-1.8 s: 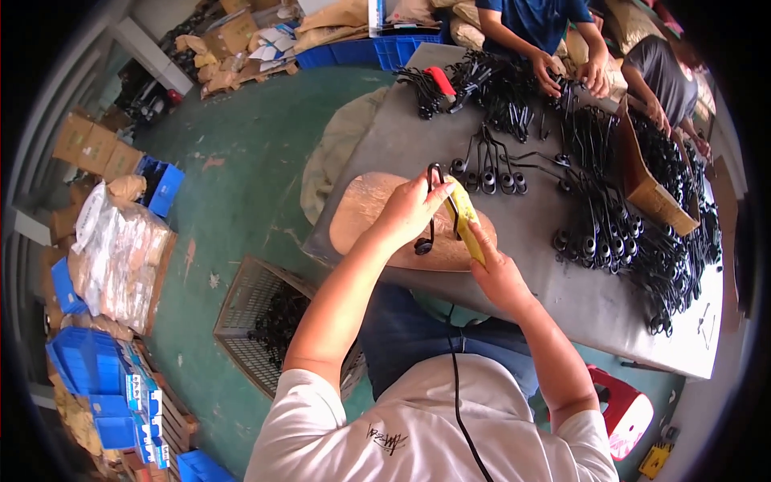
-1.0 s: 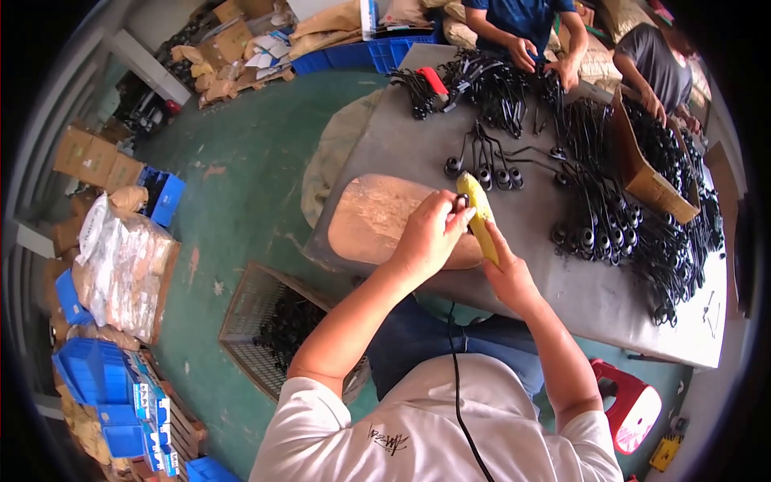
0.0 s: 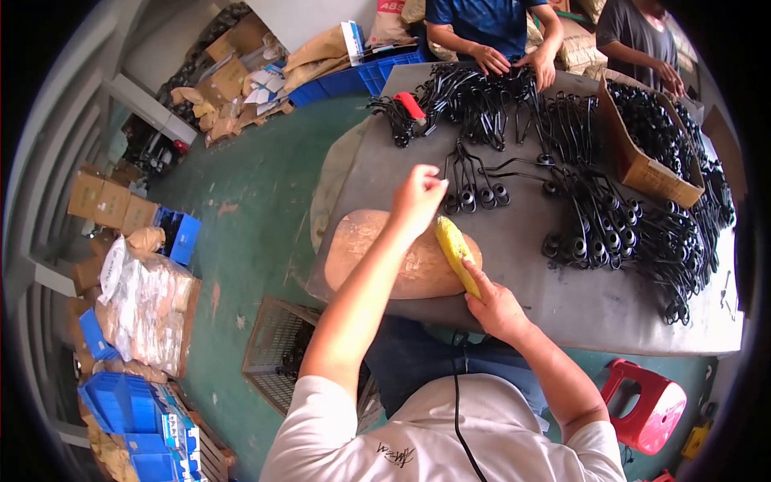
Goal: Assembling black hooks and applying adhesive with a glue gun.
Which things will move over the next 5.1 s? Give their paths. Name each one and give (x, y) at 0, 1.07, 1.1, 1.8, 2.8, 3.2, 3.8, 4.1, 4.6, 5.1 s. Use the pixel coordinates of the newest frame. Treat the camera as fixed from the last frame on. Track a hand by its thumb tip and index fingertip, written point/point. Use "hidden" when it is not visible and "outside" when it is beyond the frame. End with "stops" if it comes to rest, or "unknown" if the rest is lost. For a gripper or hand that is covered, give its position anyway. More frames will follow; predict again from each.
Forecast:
yellow tape-wrapped stick: (460, 259) (461, 263) (460, 262) (486, 216) (474, 251) (482, 261) (465, 259) (462, 261) (467, 277) (517, 212)
black wire hook with two rollers: hidden (463, 161) (460, 162) (431, 239) (435, 235) (291, 272) hidden hidden hidden hidden
black wire hook with two rollers: (466, 176) (466, 176) (466, 176) (466, 176) (466, 176) (466, 176) (466, 176) (466, 176) (429, 181) (428, 240)
left hand: (446, 183)/(435, 176) (465, 143)/(452, 134) (466, 140)/(462, 134) (432, 212)/(427, 219) (442, 236)/(435, 234) (294, 267)/(295, 256) (447, 182)/(443, 172) (460, 165)/(450, 154) (431, 146)/(443, 152) (430, 213)/(425, 222)
right hand: (471, 300)/(467, 258) (467, 300)/(464, 259) (469, 300)/(467, 260) (490, 278)/(498, 229) (483, 295)/(482, 253) (489, 294)/(492, 256) (476, 302)/(475, 261) (470, 304)/(469, 262) (475, 312)/(476, 270) (511, 278)/(530, 224)

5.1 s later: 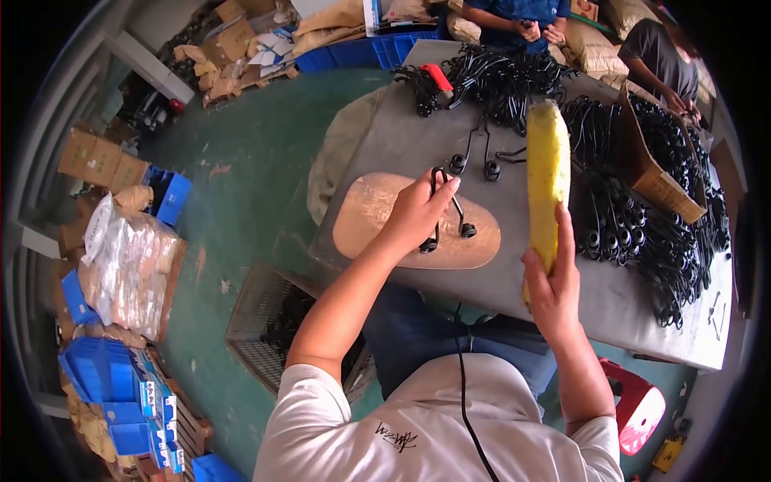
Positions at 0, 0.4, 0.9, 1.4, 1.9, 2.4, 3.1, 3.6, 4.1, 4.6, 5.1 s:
yellow tape-wrapped stick: (547, 193) (491, 233) (489, 222) (508, 236) (489, 237) (480, 236) (521, 241) (483, 227) (528, 193) (498, 230) (496, 225)
black wire hook with two rollers: (447, 211) (442, 218) (461, 207) (321, 214) hidden hidden hidden hidden hidden hidden hidden
black wire hook with two rollers: (477, 148) (477, 148) (477, 148) (477, 148) (477, 148) (471, 152) (445, 202) (444, 205) (457, 212) (375, 233) hidden
left hand: (456, 182)/(446, 192) (445, 187)/(447, 184) (472, 210)/(461, 207) (321, 219)/(323, 203) (379, 182)/(376, 170) (468, 137)/(463, 140) (449, 178)/(461, 192) (453, 187)/(451, 187) (464, 205)/(453, 205) (353, 215)/(351, 217) (366, 192)/(365, 182)
right hand: (533, 257)/(558, 206) (493, 266)/(501, 224) (492, 269)/(497, 225) (513, 267)/(519, 229) (499, 279)/(498, 238) (490, 283)/(487, 239) (517, 283)/(530, 238) (487, 262)/(490, 219) (516, 258)/(537, 207) (503, 261)/(509, 222) (498, 266)/(503, 227)

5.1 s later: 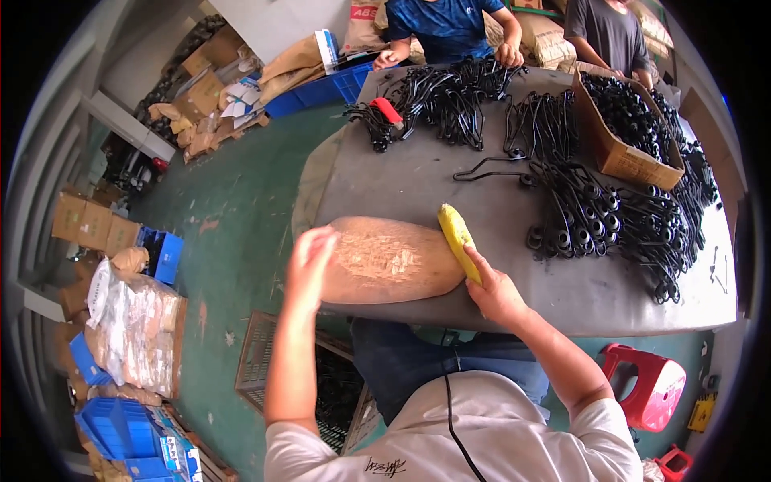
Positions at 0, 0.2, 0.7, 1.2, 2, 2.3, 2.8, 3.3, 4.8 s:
yellow tape-wrapped stick: (461, 246) (461, 250) (463, 273) (490, 242) (460, 223) (436, 237) (472, 196) (456, 242) hidden
black wire hook with two rollers: (493, 169) (493, 169) (478, 166) (403, 223) (407, 232) (408, 229) (402, 238) (400, 238) hidden
left hand: (329, 241)/(328, 231) (441, 185)/(449, 184) (454, 146)/(468, 154) (400, 193)/(419, 206) (412, 206)/(402, 213) (411, 200)/(402, 206) (413, 227)/(405, 229) (400, 220)/(394, 221) unknown
right hand: (471, 285)/(469, 245) (467, 287)/(465, 246) (458, 290)/(457, 253) (496, 280)/(501, 238) (483, 264)/(484, 215) (465, 265)/(454, 225) (498, 245)/(507, 187) (474, 267)/(473, 229) (489, 252)/(494, 218)

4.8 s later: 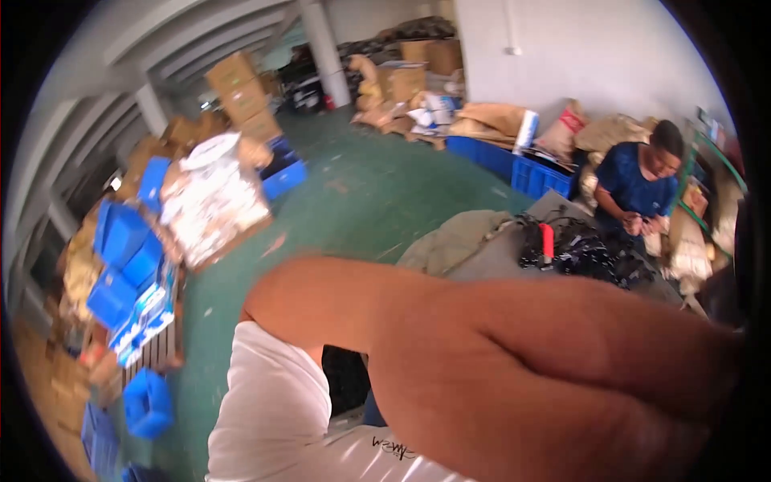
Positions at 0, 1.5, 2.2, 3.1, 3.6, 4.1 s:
yellow tape-wrapped stick: hidden (543, 371) (540, 371) (540, 371) (546, 395) (556, 370)
black wire hook with two rollers: hidden hidden hidden (511, 369) (504, 354) (507, 353)
left hand: (624, 450)/(647, 451) (430, 396)/(429, 397) (467, 427)/(459, 420) (528, 350)/(536, 352) (518, 336)/(517, 339) (519, 342)/(510, 337)
right hand: (531, 391)/(554, 372) (531, 394)/(554, 375) (610, 389)/(624, 382) (522, 391)/(534, 379) (536, 407)/(533, 407) (528, 403)/(557, 374)

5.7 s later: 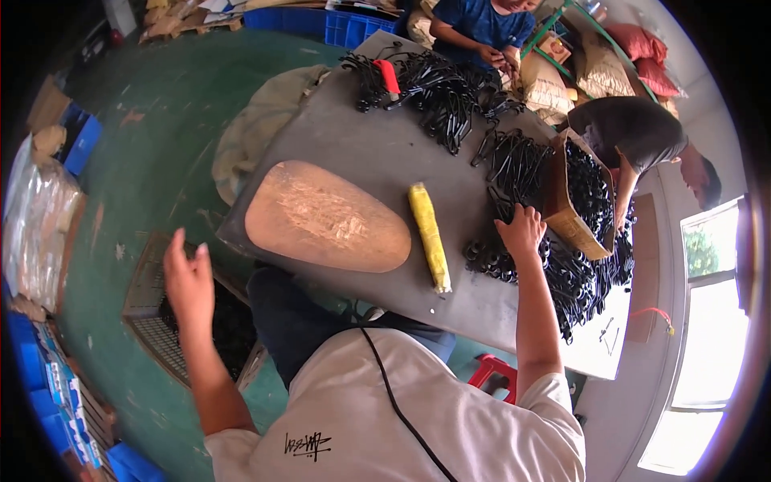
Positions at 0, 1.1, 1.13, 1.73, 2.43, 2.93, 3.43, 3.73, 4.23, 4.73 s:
yellow tape-wrapped stick: (430, 237) (433, 252) (436, 257) (404, 230) (413, 243) (411, 234) (411, 234) (411, 234) (411, 236) (449, 206)
black wire hook with two rollers: hidden (377, 211) (379, 210) (385, 209) (395, 222) (161, 292) hidden hidden hidden hidden
black wire hook with two rollers: hidden hidden hidden hidden hidden hidden hidden (393, 231) (390, 212) (381, 205)
left hand: (200, 250)/(180, 231) (386, 192)/(380, 197) (386, 192)/(379, 197) (390, 194)/(381, 192) (408, 227)/(398, 217) (145, 277)/(145, 261) (298, 239)/(292, 223) (385, 196)/(404, 203) (396, 194)/(393, 192) (388, 192)/(374, 193)
right hand: (500, 221)/(519, 206) (438, 264)/(432, 254) (443, 266)/(430, 259) (412, 261)/(422, 221) (416, 261)/(428, 226) (497, 236)/(511, 216) (513, 235)/(534, 218) (397, 269)/(420, 228) (423, 263)/(429, 229) (440, 260)/(465, 222)

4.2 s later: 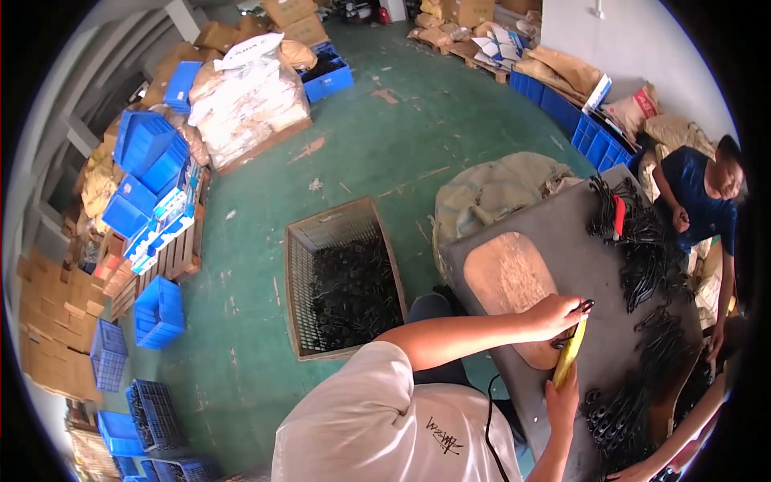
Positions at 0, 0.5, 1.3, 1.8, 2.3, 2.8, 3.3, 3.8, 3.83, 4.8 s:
yellow tape-wrapped stick: (569, 353) (612, 346) (617, 361) (566, 350) (579, 366) (579, 366) (584, 355) (580, 381) (581, 378) (595, 359)
black wire hook with two rollers: (571, 324) (570, 315) (569, 330) (529, 309) hidden hidden hidden hidden hidden hidden
black wire hook with two rollers: hidden hidden hidden hidden hidden (606, 349) (579, 322) (578, 321) (578, 321) (570, 328)
left hand: (585, 314)/(582, 312) (582, 309)/(572, 302) (577, 336)/(572, 320) (528, 286)/(524, 284) (385, 224)/(377, 216) (587, 338)/(584, 329) (588, 314)/(584, 314) (592, 317)/(587, 309) (591, 317)/(586, 309) (578, 334)/(572, 323)
right hand: (555, 381)/(579, 359) (576, 383)/(609, 368) (572, 394)/(609, 383) (551, 382)/(572, 365) (635, 402)/(649, 406) (593, 377)/(616, 369) (568, 373)/(594, 364) (573, 396)/(569, 387) (574, 394)/(576, 384) (576, 382)/(604, 363)

